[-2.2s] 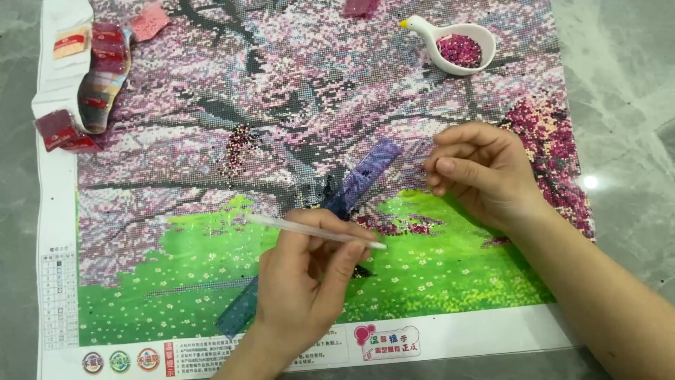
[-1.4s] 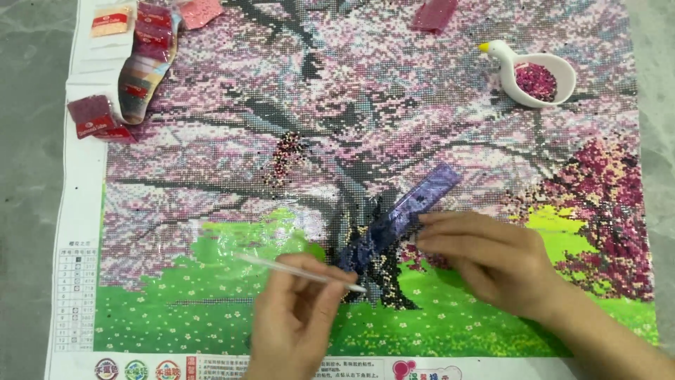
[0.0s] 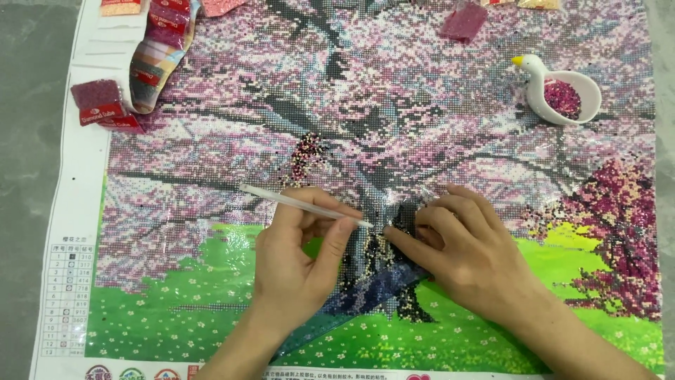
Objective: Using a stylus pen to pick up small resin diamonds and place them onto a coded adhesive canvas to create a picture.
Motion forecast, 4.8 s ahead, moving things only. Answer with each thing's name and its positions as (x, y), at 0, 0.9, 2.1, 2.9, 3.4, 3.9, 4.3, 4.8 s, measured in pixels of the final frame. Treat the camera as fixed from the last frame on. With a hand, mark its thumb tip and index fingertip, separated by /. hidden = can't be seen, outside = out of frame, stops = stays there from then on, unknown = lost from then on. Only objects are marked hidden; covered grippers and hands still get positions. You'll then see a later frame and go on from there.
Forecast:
white translucent stylus pen: (306, 206) (369, 221) (385, 231) (346, 267) (364, 286) (366, 276) (355, 238) (357, 233)
left hand: (350, 221)/(347, 210) (394, 230)/(393, 214) (402, 222)/(403, 213) (395, 249)/(388, 237) (406, 267)/(407, 261) (408, 260)/(408, 250) (404, 240)/(395, 231) (402, 243)/(391, 232)
right hand: (419, 228)/(391, 228) (526, 167)/(517, 144) (512, 187)/(505, 178) (467, 233)/(457, 213) (446, 254)/(433, 230) (442, 254)/(426, 228) (440, 253)/(422, 230) (461, 242)/(444, 213)

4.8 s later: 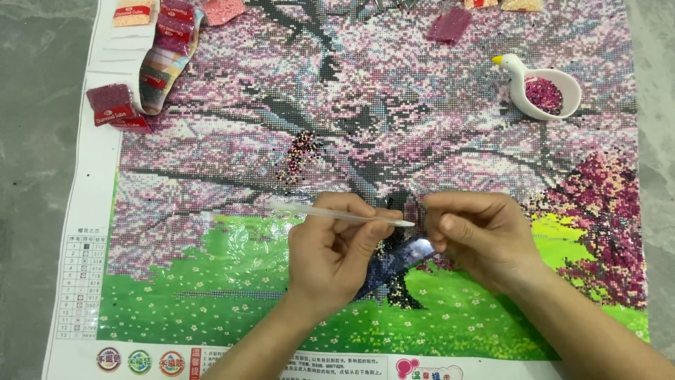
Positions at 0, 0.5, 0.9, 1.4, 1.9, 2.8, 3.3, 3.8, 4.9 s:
white translucent stylus pen: (342, 215) (364, 209) (373, 216) (358, 209) (330, 194) (259, 218) stops
translucent blue ruler: (384, 269) (384, 269) (384, 269) (384, 269) (384, 269) (384, 269) (397, 270) (365, 238) (369, 236)
left hand: (384, 226)/(375, 216) (392, 212)/(389, 203) (394, 211)/(392, 205) (386, 209)/(386, 199) (370, 199)/(364, 188) (323, 326)/(311, 281) (312, 317)/(310, 303) (308, 304)/(304, 296) (365, 241)/(381, 228)
right hand: (443, 227)/(428, 201) (442, 200)/(440, 191) (432, 206)/(417, 206) (438, 205)/(408, 204) (440, 206)/(399, 199) (483, 185)/(444, 159) (483, 182)/(452, 158) (448, 207)/(407, 186) (440, 206)/(403, 186)

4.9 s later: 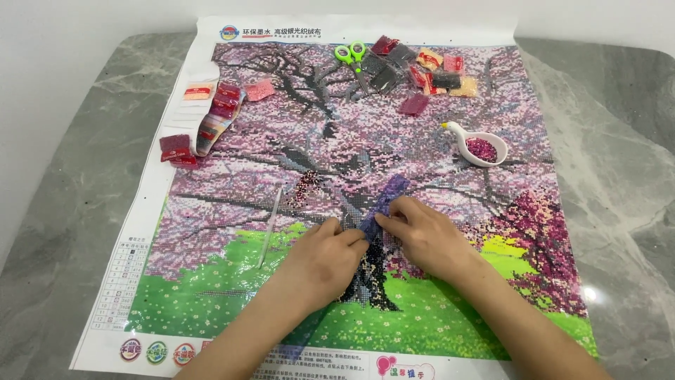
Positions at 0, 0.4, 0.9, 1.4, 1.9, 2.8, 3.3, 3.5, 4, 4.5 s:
white translucent stylus pen: (270, 226) (270, 226) (270, 226) (270, 226) (270, 226) (272, 213) (333, 203) (336, 228) (338, 241) (337, 243)
translucent blue ruler: (353, 253) (345, 265) (350, 259) (351, 256) (346, 261) stops
left hand: (348, 252)/(362, 245) (362, 233)/(359, 242) (328, 261)/(331, 272) (337, 273)/(327, 288) (315, 302)/(311, 316) (250, 238)/(259, 228) (332, 233)/(338, 230) (354, 240)/(357, 237) (361, 251)/(363, 244) (360, 254)/(362, 249)
right hand: (408, 230)/(379, 213) (407, 232)/(380, 216) (410, 232)/(380, 215) (411, 231)/(379, 214) (411, 230)/(378, 213) (397, 230)/(369, 221) (372, 247)/(360, 214) (384, 266)/(372, 215) (394, 272)/(378, 224) (397, 276)/(379, 229)

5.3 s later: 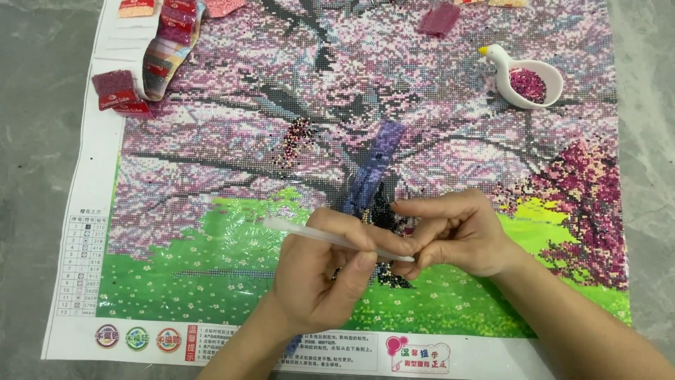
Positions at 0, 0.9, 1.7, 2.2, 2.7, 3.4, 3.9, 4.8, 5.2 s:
white translucent stylus pen: (339, 241) (335, 221) (337, 236) (334, 235) (337, 235) (314, 220) (364, 223) (364, 228) (364, 223)
left hand: (373, 257)/(373, 246) (360, 237)/(357, 227) (372, 245)/(369, 229) (370, 247)/(364, 232) (370, 246)/(366, 231) (352, 229)/(345, 213) (382, 237)/(384, 228) (377, 235)/(379, 228) (375, 236)/(379, 226)
right hand: (424, 265)/(396, 208) (431, 267)/(403, 198) (420, 247)/(398, 186) (422, 247)/(397, 184) (419, 245)/(399, 182) (436, 208)/(429, 171) (462, 172)/(453, 139) (462, 172)/(450, 142) (459, 171)/(449, 145)

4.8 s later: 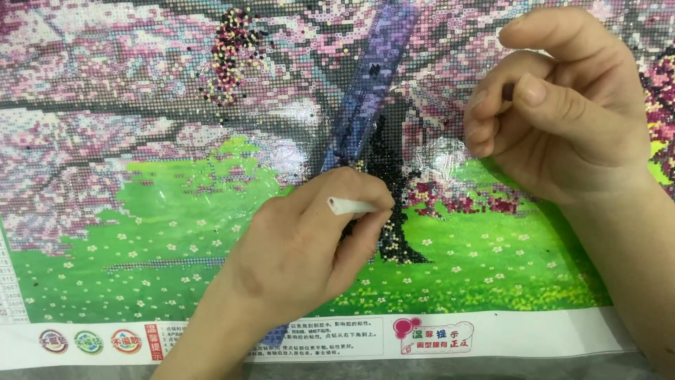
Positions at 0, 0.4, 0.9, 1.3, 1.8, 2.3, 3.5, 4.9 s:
white translucent stylus pen: (356, 207) (357, 195) (352, 156) (352, 154) (357, 151) (360, 149) (365, 160) (335, 164)
left hand: (378, 213)/(380, 205) (375, 213)/(381, 200) (372, 195)/(378, 158) (374, 195)/(377, 159) (377, 192)/(381, 157) (379, 192)/(382, 152) (384, 195)/(387, 164) (374, 193)/(378, 166)
right hand: (527, 93)/(507, 35) (521, 92)/(505, 42) (517, 93)/(501, 46) (517, 93)/(501, 45) (517, 97)/(501, 49) (516, 97)/(499, 48) (516, 98)/(500, 50) (465, 121)/(457, 122)

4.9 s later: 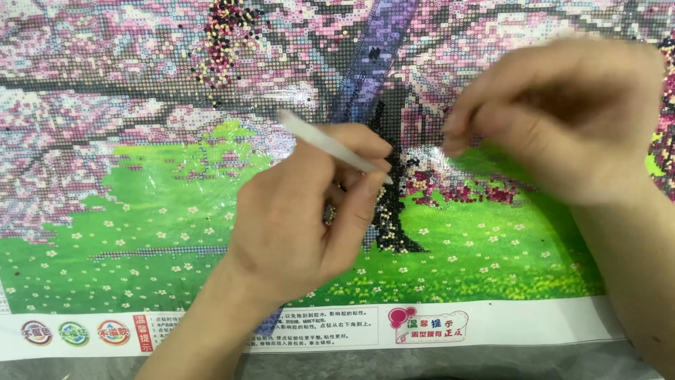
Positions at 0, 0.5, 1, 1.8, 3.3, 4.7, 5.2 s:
white translucent stylus pen: (335, 148) (296, 141) (309, 148) (369, 157) (418, 209) (368, 218) (329, 164)
left hand: (375, 178)/(380, 151) (349, 168)/(352, 141) (360, 176)/(362, 148) (392, 181)/(393, 163) (414, 198)/(423, 201) (408, 211)/(417, 201) (376, 173)/(379, 157)
right hand: (469, 106)/(460, 108) (414, 187)/(401, 188) (439, 172)/(412, 181) (431, 176)/(417, 183) (444, 160)/(437, 178) (453, 142)/(426, 168) (448, 115)/(420, 108)

